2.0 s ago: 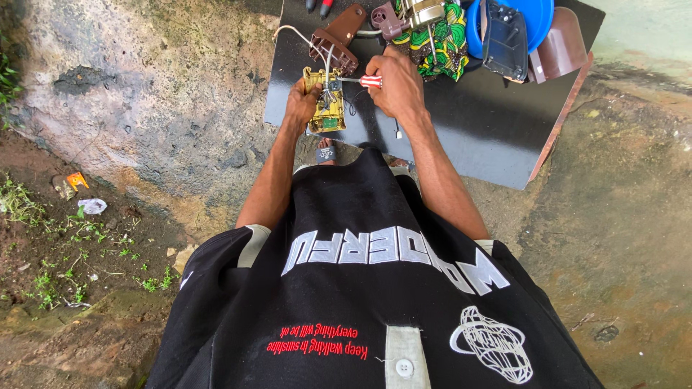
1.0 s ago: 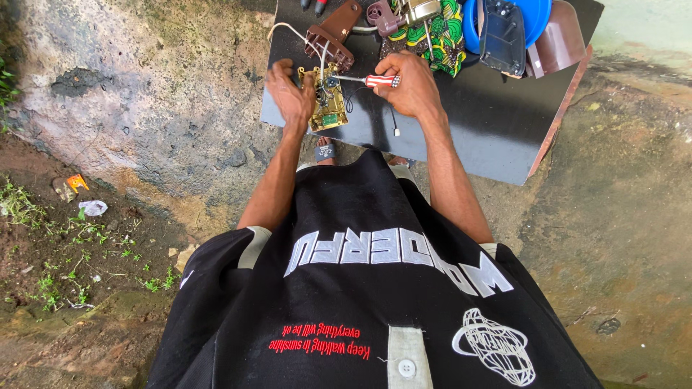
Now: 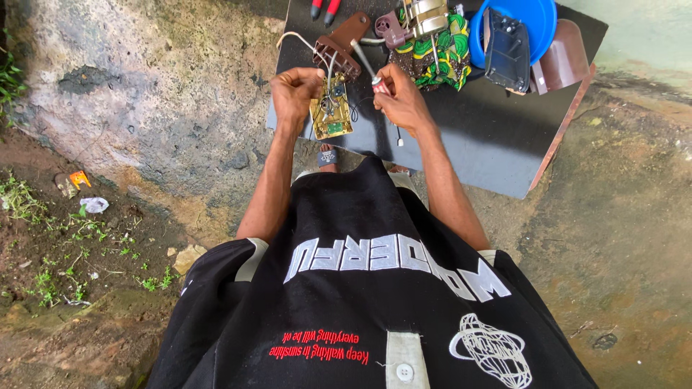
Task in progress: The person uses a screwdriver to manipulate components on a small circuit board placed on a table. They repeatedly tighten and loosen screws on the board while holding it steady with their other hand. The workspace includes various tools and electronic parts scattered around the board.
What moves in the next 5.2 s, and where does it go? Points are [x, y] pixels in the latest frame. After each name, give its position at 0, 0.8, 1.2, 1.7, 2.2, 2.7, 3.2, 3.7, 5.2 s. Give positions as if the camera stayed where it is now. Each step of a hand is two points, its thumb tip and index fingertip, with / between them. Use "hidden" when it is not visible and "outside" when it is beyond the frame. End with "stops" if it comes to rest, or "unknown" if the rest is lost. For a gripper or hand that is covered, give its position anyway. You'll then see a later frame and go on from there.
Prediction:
red and white handled screwdriver: [375, 80] [389, 11] outside outside [386, 12] [361, 96] [353, 97] [356, 95] [350, 99]
left hand: [320, 70]/[319, 74] [353, 58]/[352, 68] [321, 73]/[322, 79] [314, 79]/[316, 82] [315, 88]/[310, 88] [318, 101]/[320, 97] stops
right hand: [375, 97]/[377, 82] [374, 22]/[376, 24] outside outside [372, 13]/[372, 18] [352, 104]/[353, 84] [351, 103]/[344, 82] [351, 99]/[352, 82] [336, 112]/[334, 93]

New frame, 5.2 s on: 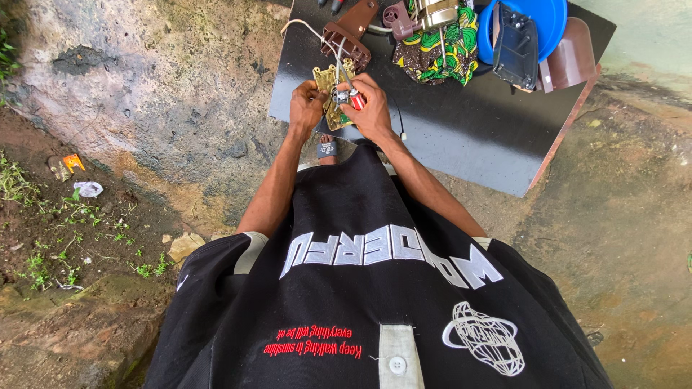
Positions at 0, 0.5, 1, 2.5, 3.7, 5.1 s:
red and white handled screwdriver: [355, 95] [358, 91] [362, 90] [362, 92] [377, 88] [366, 79]
small blue and silver electronic component: [343, 96] [344, 95] [340, 91] [339, 89] [348, 77] [345, 78]
left hand: [324, 93]/[323, 91] [340, 106]/[340, 85] [337, 99]/[340, 84] [338, 99]/[337, 80] [316, 89]/[310, 82] [321, 86]/[308, 76]
right hand: [340, 108]/[339, 88] [339, 104]/[347, 82] [346, 100]/[350, 88] [348, 97]/[349, 91] [364, 89]/[368, 85] [352, 79]/[351, 70]

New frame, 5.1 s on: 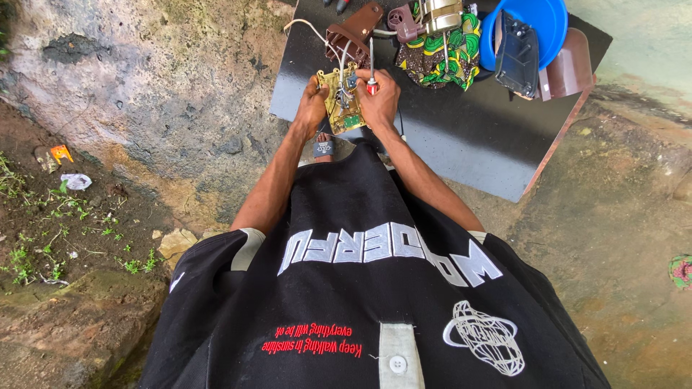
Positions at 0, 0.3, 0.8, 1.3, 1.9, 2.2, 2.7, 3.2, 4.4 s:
left hand: [326, 86]/[313, 76] [337, 80]/[335, 77] [354, 84]/[325, 78] [355, 86]/[314, 76] [353, 88]/[315, 79] [354, 85]/[334, 80] [353, 81]/[333, 82] [354, 83]/[328, 83] [354, 86]/[315, 82]
right hand: [359, 81]/[358, 72] [354, 88]/[357, 73] [360, 86]/[359, 73] [361, 91]/[359, 73] [361, 93]/[357, 74] [360, 93]/[356, 75] stops

